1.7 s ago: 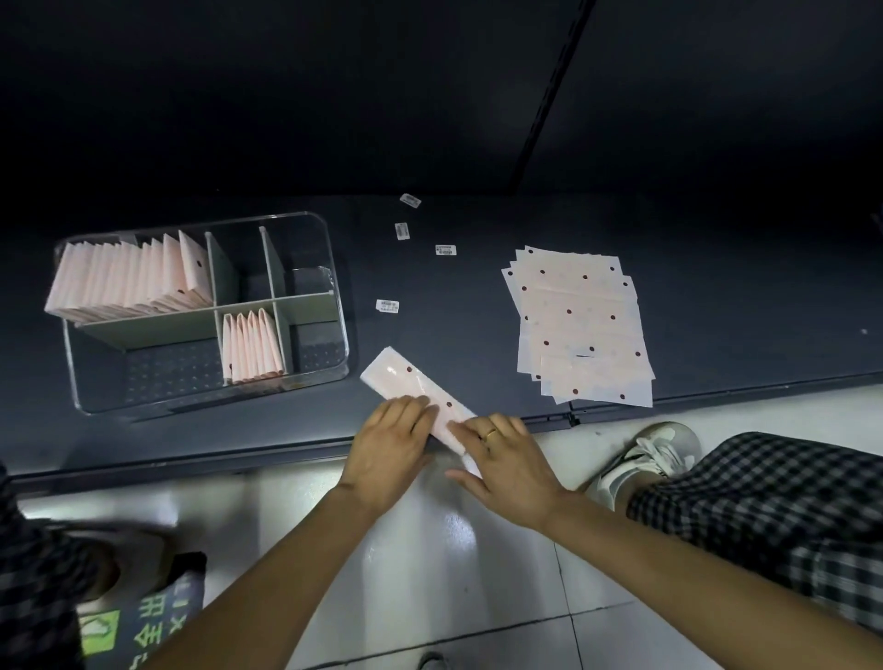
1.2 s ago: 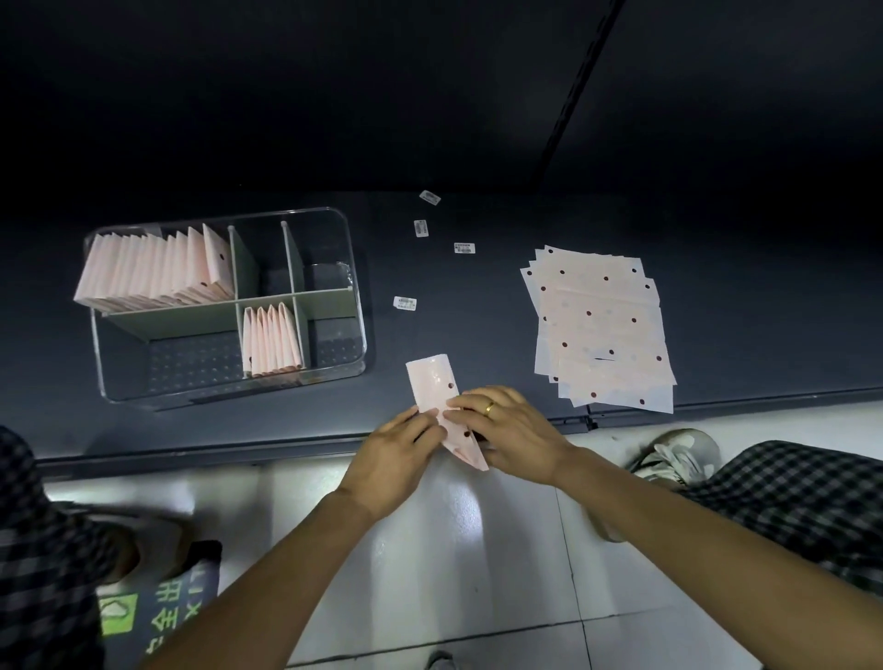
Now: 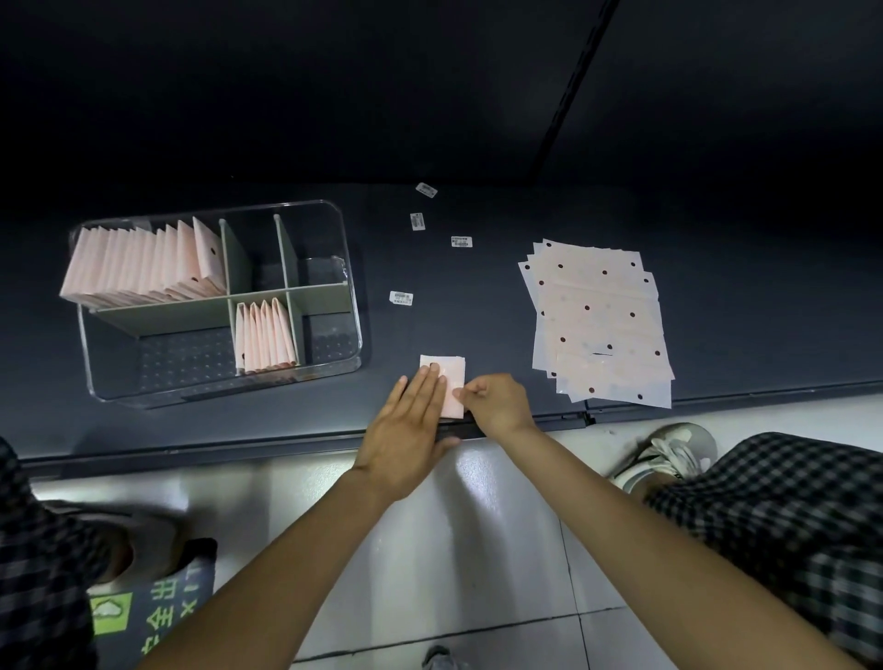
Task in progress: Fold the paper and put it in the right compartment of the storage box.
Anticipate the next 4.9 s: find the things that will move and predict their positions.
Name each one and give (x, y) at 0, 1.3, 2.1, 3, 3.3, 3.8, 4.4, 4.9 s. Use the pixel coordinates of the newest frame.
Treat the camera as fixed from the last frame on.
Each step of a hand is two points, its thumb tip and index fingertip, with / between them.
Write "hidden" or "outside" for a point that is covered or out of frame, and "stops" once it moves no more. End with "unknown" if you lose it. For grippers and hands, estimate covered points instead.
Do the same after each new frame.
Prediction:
pink dotted paper bag: (446, 384) (438, 390) (339, 335) (287, 322) (285, 338) (287, 329) stops
pink dotted paper bag: (603, 326) (603, 326) (603, 326) (603, 326) (603, 326) (603, 326) (601, 323) (479, 365)
left hand: (461, 430)/(443, 369) (423, 388)/(420, 381) (303, 291)/(320, 327) (268, 343)/(266, 336) (257, 336)/(254, 314) (335, 343)/(345, 332) (436, 414)/(440, 382) (439, 408)/(428, 425)
right hand: (456, 388)/(461, 402) (442, 390)/(446, 391) (350, 338)/(334, 301) (287, 315)/(295, 313) (275, 328)/(292, 342) (504, 355)/(510, 337) (574, 366)/(570, 363) (457, 397)/(455, 408)

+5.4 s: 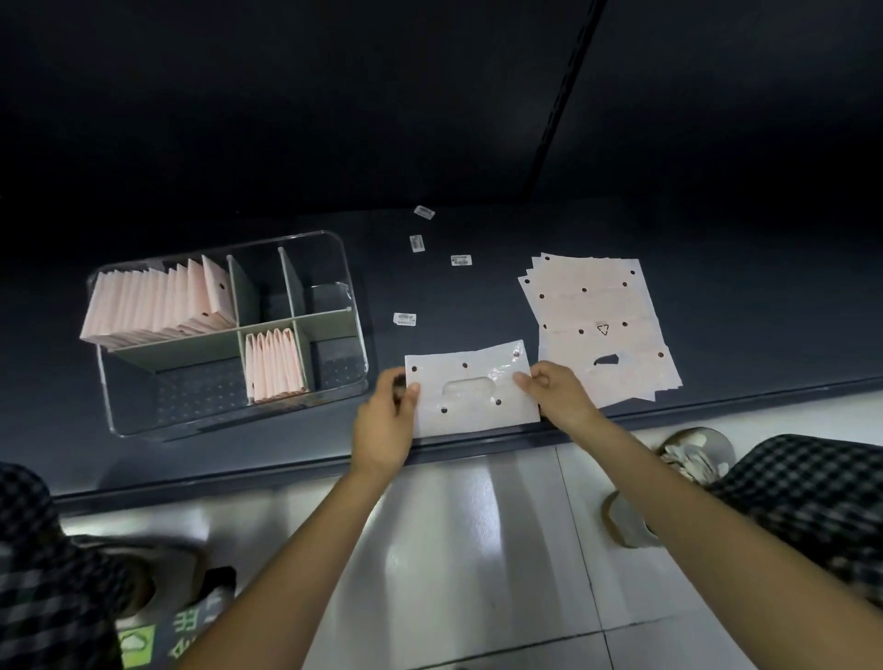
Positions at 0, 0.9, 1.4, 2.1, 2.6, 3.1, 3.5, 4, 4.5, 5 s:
pink dotted paper bag: (469, 390) (469, 380) (467, 389) (468, 373) (462, 370) (465, 370) (469, 377) (463, 388) (460, 406) (466, 388)
left hand: (413, 384)/(409, 379) (469, 466)/(452, 400) (450, 437)/(440, 392) (411, 370)/(415, 367) (482, 425)/(452, 365) (481, 428)/(455, 365) (478, 420)/(458, 367) (474, 444)/(462, 381) (448, 462)/(457, 423) (441, 405)/(439, 407)
right hand: (514, 375)/(537, 390) (452, 450)/(456, 396) (507, 429)/(507, 402) (512, 362)/(531, 372) (504, 351)/(515, 362) (465, 410)/(472, 359) (487, 434)/(504, 382) (497, 404)/(495, 375) (477, 473)/(464, 407) (472, 416)/(474, 406)

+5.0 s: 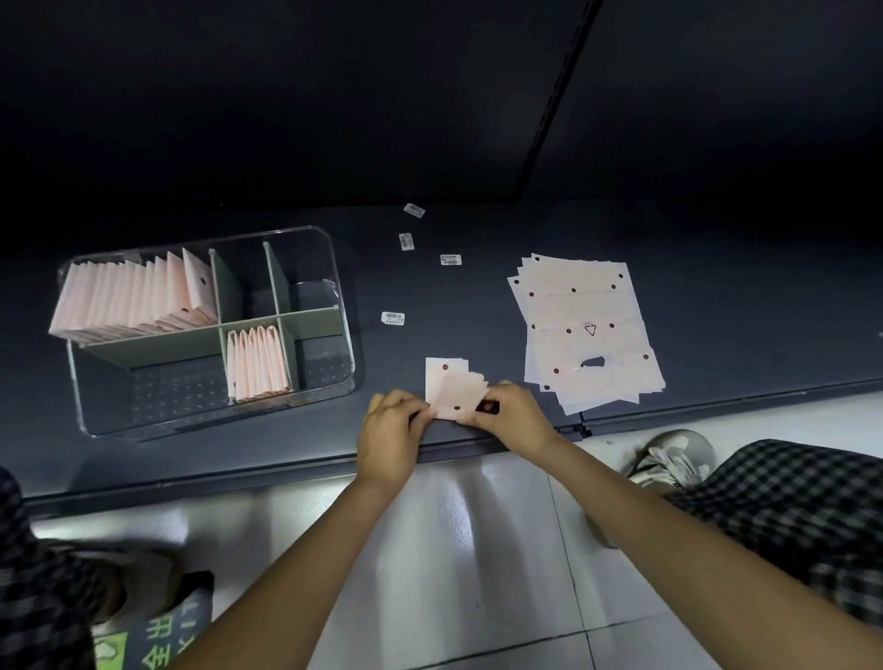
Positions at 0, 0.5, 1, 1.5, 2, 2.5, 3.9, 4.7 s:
pink dotted paper bag: (454, 390) (447, 385) (446, 381) (441, 391) (437, 385) (384, 341) (300, 355) (307, 357)
left hand: (428, 406)/(427, 408) (430, 403)/(422, 381) (465, 433)/(442, 373) (445, 433)/(435, 371) (434, 408)/(431, 373) (353, 358)/(357, 361) (295, 410)/(285, 383) (425, 445)/(425, 405)
right hand: (459, 417)/(462, 407) (452, 390)/(469, 406) (448, 383)/(457, 362) (438, 419)/(443, 362) (462, 383)/(443, 371) (420, 313)/(414, 309) (303, 347)/(327, 367) (576, 389)/(569, 391)

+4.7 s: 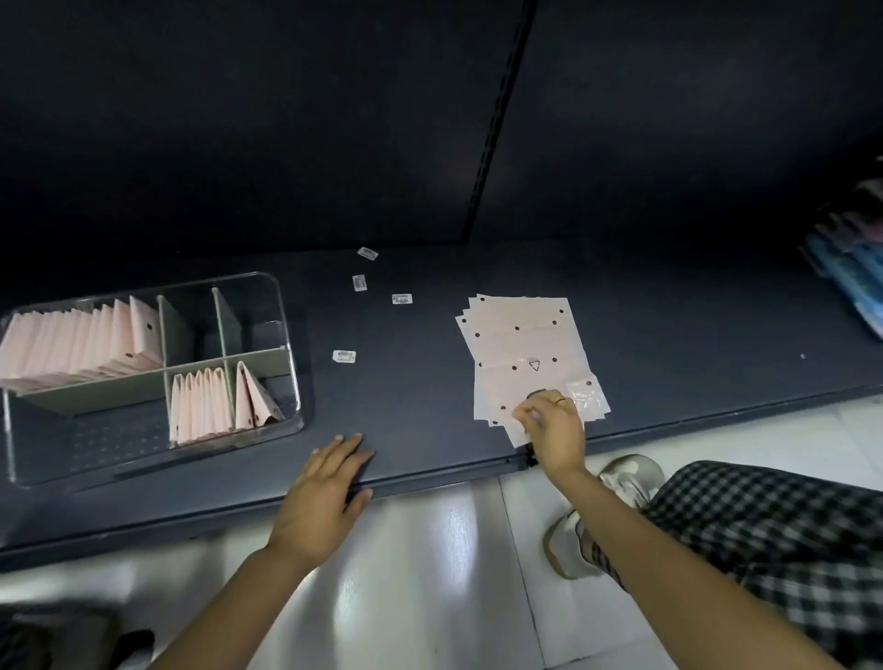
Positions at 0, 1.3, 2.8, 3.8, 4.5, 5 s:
pink dotted paper bag: (531, 365) (395, 427) stops
left hand: (373, 481)/(373, 440) (344, 440)/(332, 417) (389, 485)/(379, 450) (346, 441)/(346, 442) (396, 482)/(366, 421) (396, 482)/(366, 419)
right hand: (522, 418)/(515, 421) (443, 409)/(451, 420) (441, 468)/(438, 456) (433, 440)/(440, 423) (443, 399)/(454, 405) (406, 442)/(418, 395)

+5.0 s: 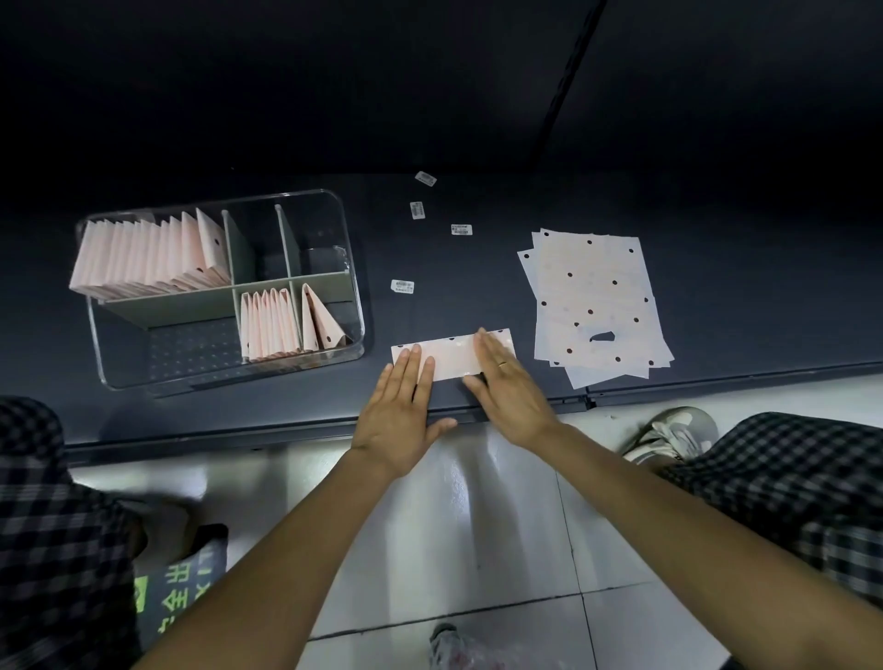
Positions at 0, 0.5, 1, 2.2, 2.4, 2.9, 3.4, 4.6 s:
pink dotted paper bag: (453, 356) (446, 391) (445, 402) (443, 374) (447, 372) (446, 377) (453, 380) (336, 299)
left hand: (455, 412)/(426, 350) (450, 452)/(442, 388) (418, 440)/(429, 416) (415, 380)/(404, 382) (450, 405)/(451, 366) (450, 420)/(441, 359) (435, 374)/(430, 383) (313, 338)/(310, 340)
right hand: (465, 375)/(478, 330) (479, 401)/(483, 380) (491, 435)/(450, 402) (454, 376)/(461, 392) (453, 375)/(464, 396) (449, 418)/(455, 402) (471, 356)/(469, 358) (361, 292)/(367, 293)

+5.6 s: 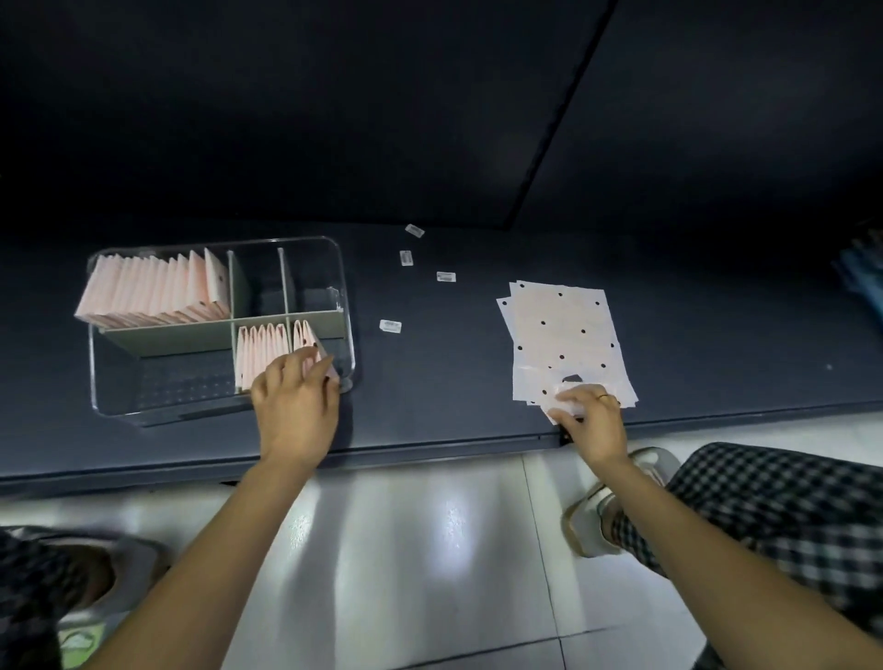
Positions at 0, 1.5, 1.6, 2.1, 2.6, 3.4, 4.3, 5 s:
pink dotted paper bag: (566, 349) (440, 397) (433, 396) (425, 395) (427, 394) stops
left hand: (324, 382)/(321, 366) (393, 402)/(398, 425) (386, 402)/(393, 422) (436, 468)/(430, 415) (434, 485)/(419, 425) (405, 438)/(401, 415) (454, 444)/(444, 394) (443, 457)/(433, 397)
right hand: (553, 417)/(559, 405) (494, 372)/(486, 377) (484, 395)/(485, 397) (475, 388)/(480, 396) (436, 474)/(432, 421) (478, 422)/(477, 424) (474, 379)/(489, 393) (483, 371)/(493, 372)

